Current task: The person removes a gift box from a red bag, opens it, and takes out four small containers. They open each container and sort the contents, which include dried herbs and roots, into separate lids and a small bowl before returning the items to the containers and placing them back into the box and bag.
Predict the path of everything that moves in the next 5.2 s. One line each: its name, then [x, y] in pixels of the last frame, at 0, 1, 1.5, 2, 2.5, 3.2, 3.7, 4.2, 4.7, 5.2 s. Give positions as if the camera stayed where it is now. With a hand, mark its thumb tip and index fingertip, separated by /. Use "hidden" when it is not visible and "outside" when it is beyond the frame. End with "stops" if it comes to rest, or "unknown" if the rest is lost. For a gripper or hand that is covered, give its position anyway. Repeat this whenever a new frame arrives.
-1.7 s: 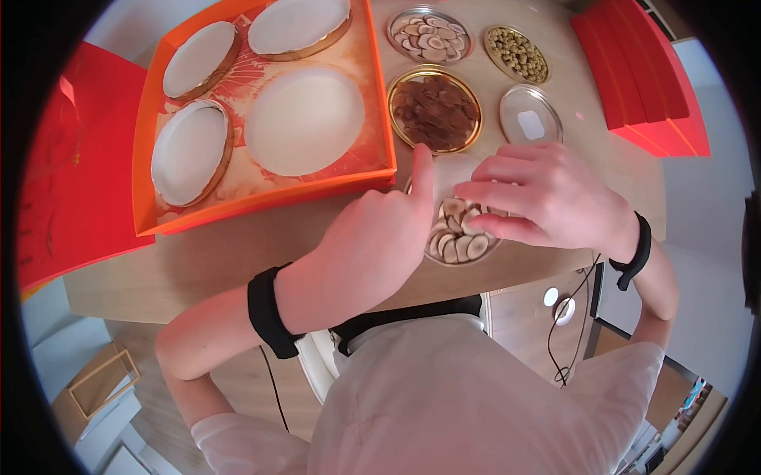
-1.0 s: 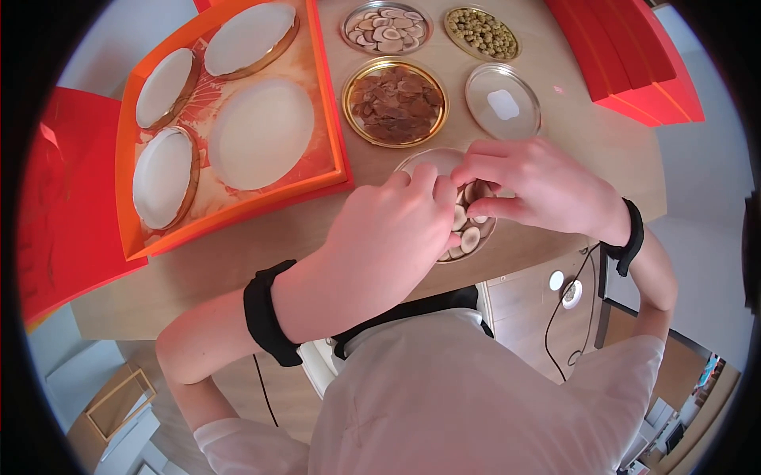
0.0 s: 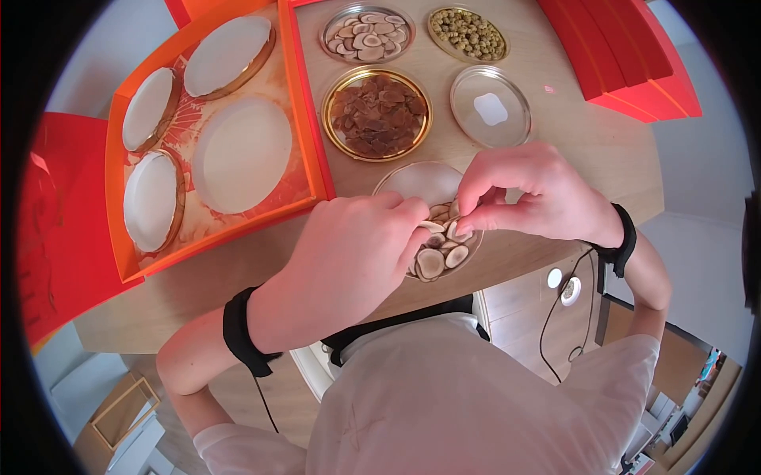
small tan root slice: [457, 230] [474, 91] [474, 91] [474, 91] [474, 91] [474, 91] [474, 91] [474, 91] [474, 91] hidden
small stack of pale root slices: [430, 226] [422, 211] [444, 177] [465, 164] [484, 100] [470, 116] stops
round pale root slice: hidden hidden hidden hidden hidden [450, 236] [457, 238] [480, 138] [484, 98] hidden
left hand: [418, 238]/[410, 224] [404, 224]/[396, 211] [426, 197]/[425, 164] [455, 201]/[453, 151] [427, 277]/[425, 246] [421, 261]/[411, 252] [413, 244]/[413, 232] [406, 237]/[406, 223] [424, 230]/[434, 163] [418, 236]/[406, 215]
right hand: [465, 226]/[467, 212] [468, 131]/[466, 119] [455, 190]/[440, 171] [479, 170]/[466, 158] [494, 102]/[488, 97] [462, 237]/[454, 217] [469, 242]/[462, 225] [492, 142]/[486, 129] [454, 231]/[452, 218] [496, 126]/[490, 108]

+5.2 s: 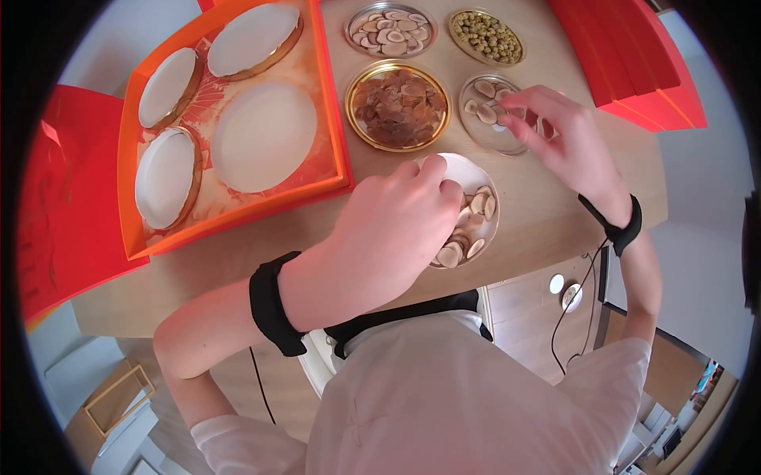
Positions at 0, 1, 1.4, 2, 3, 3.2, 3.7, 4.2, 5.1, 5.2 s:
thin pale root slice: hidden [477, 172] [497, 109] hidden hidden hidden hidden hidden hidden hidden
oval pale root slice: hidden hidden hidden hidden hidden [456, 180] [461, 166] [498, 102] hidden hidden
left hand: [436, 226]/[425, 204] [456, 204]/[455, 178] [445, 264]/[448, 242] [445, 244]/[440, 234] [454, 209]/[444, 190] [452, 192]/[437, 173] [445, 193]/[434, 154] [422, 237]/[435, 211] [430, 215]/[454, 199] [443, 198]/[463, 176]
right hand: [514, 124]/[509, 107] [493, 176]/[489, 162] [519, 119]/[516, 106] [491, 185]/[491, 162] [479, 200]/[472, 191] [477, 178]/[466, 170] [494, 157]/[486, 151] [513, 101]/[514, 92] [487, 186]/[490, 161] [493, 201]/[493, 174]

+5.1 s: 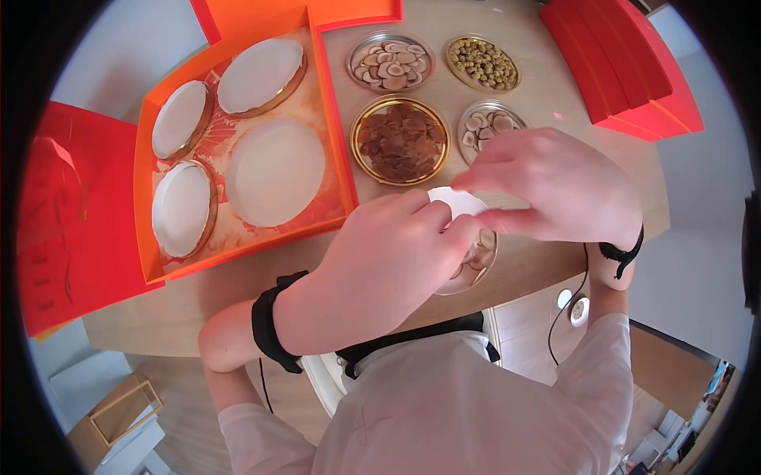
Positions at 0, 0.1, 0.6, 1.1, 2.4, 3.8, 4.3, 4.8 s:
left hand: [432, 248]/[452, 233] [442, 233]/[460, 212] [463, 233]/[466, 196] [428, 267]/[437, 239] [430, 243]/[448, 224] [441, 234]/[455, 208] [434, 224]/[465, 147] [445, 231]/[470, 145]
right hand: [483, 219]/[486, 195] [489, 233]/[488, 207] [480, 220]/[484, 209] [512, 139]/[510, 128] [485, 209]/[478, 182] [497, 159]/[497, 155] [481, 201]/[478, 185] [468, 221]/[480, 208]

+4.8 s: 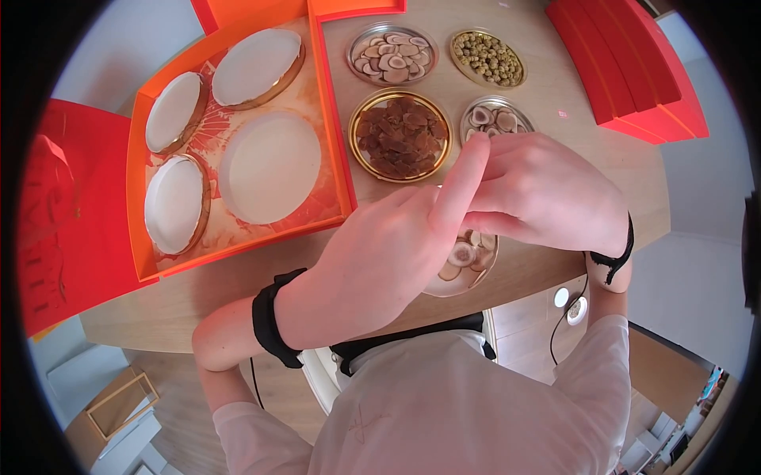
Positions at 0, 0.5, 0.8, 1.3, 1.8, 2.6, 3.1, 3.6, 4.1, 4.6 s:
left hand: [446, 232]/[475, 144] [446, 226]/[473, 130] [438, 225]/[472, 139] [436, 218]/[467, 138] [445, 208]/[466, 139] [451, 233]/[462, 195] [455, 280]/[482, 246] [448, 281]/[478, 259] [449, 274]/[472, 248] [431, 268]/[442, 246]
right hand: [470, 223]/[483, 209] [462, 224]/[470, 211] [491, 182]/[491, 177] [485, 182]/[490, 166] [451, 218]/[448, 202] [507, 129]/[510, 122] [487, 169]/[479, 141] [487, 164]/[484, 139] [493, 173]/[479, 137] [484, 216]/[473, 192]

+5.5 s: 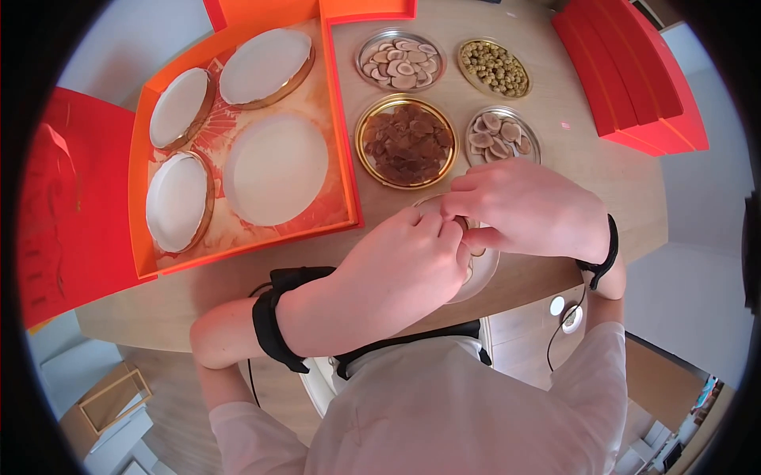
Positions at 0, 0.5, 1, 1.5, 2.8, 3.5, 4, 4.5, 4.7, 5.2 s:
left hand: [415, 266]/[426, 250] [422, 267]/[431, 253] [424, 275]/[429, 267] [430, 266]/[436, 257] [404, 268]/[423, 255] [408, 265]/[417, 259] [428, 236]/[443, 216] [464, 235]/[483, 189] [466, 240]/[486, 188] [455, 229]/[481, 175]
right hand: [472, 243]/[470, 218] [473, 222]/[476, 217] [503, 154]/[501, 152] [495, 193]/[495, 174] [497, 185]/[487, 150] [488, 192]/[480, 154] [474, 229]/[480, 213] [478, 218]/[480, 202] [489, 213]/[482, 204] [521, 142]/[529, 137]

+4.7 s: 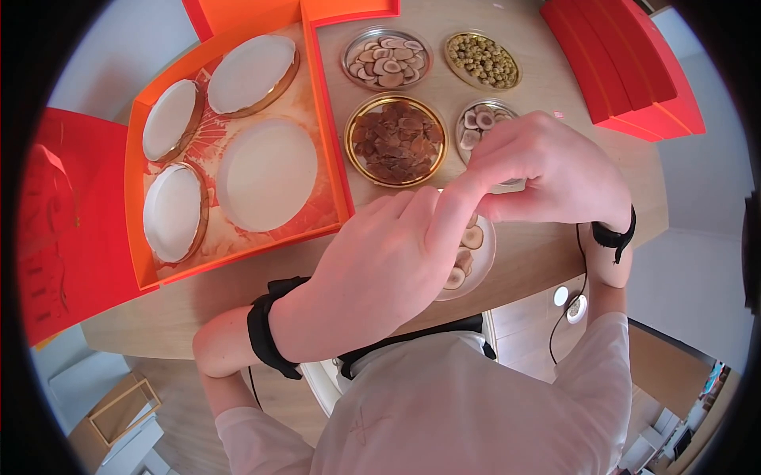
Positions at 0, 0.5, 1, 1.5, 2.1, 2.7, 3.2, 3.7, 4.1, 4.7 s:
left hand: [457, 235]/[474, 182] [446, 225]/[469, 170] [452, 227]/[477, 174] [440, 282]/[465, 256] [429, 281]/[441, 258] [423, 281]/[429, 271] [424, 283]/[424, 282] [420, 285]/[420, 284] [416, 282]/[420, 277] [415, 242]/[419, 235]
right hand: [480, 207]/[473, 198] [511, 133]/[519, 128] [473, 204]/[483, 195] [494, 139]/[496, 123] [474, 222]/[478, 204] [475, 215]/[478, 200] [481, 223]/[486, 208] [485, 223]/[491, 210] [502, 148]/[507, 134] [483, 216]/[489, 206]

